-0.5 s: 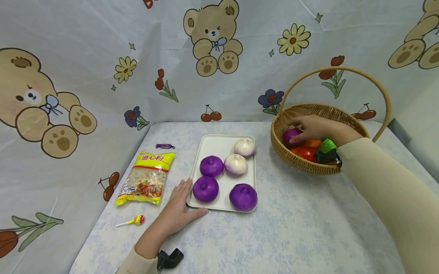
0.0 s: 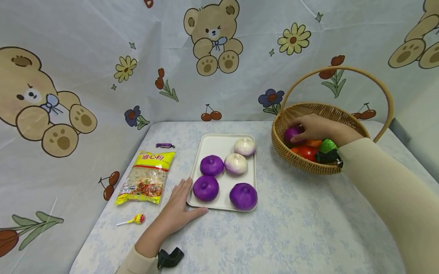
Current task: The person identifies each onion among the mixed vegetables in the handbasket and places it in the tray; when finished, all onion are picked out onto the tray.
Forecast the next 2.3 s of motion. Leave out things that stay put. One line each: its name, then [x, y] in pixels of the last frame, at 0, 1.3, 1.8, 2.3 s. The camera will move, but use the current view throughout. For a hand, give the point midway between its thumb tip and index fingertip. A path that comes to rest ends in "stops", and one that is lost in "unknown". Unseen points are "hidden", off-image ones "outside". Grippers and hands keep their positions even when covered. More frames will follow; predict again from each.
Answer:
purple onion: [294, 136] [289, 121] [246, 128] [225, 139]
right hand: [293, 134] [289, 121] [246, 130] [225, 140]

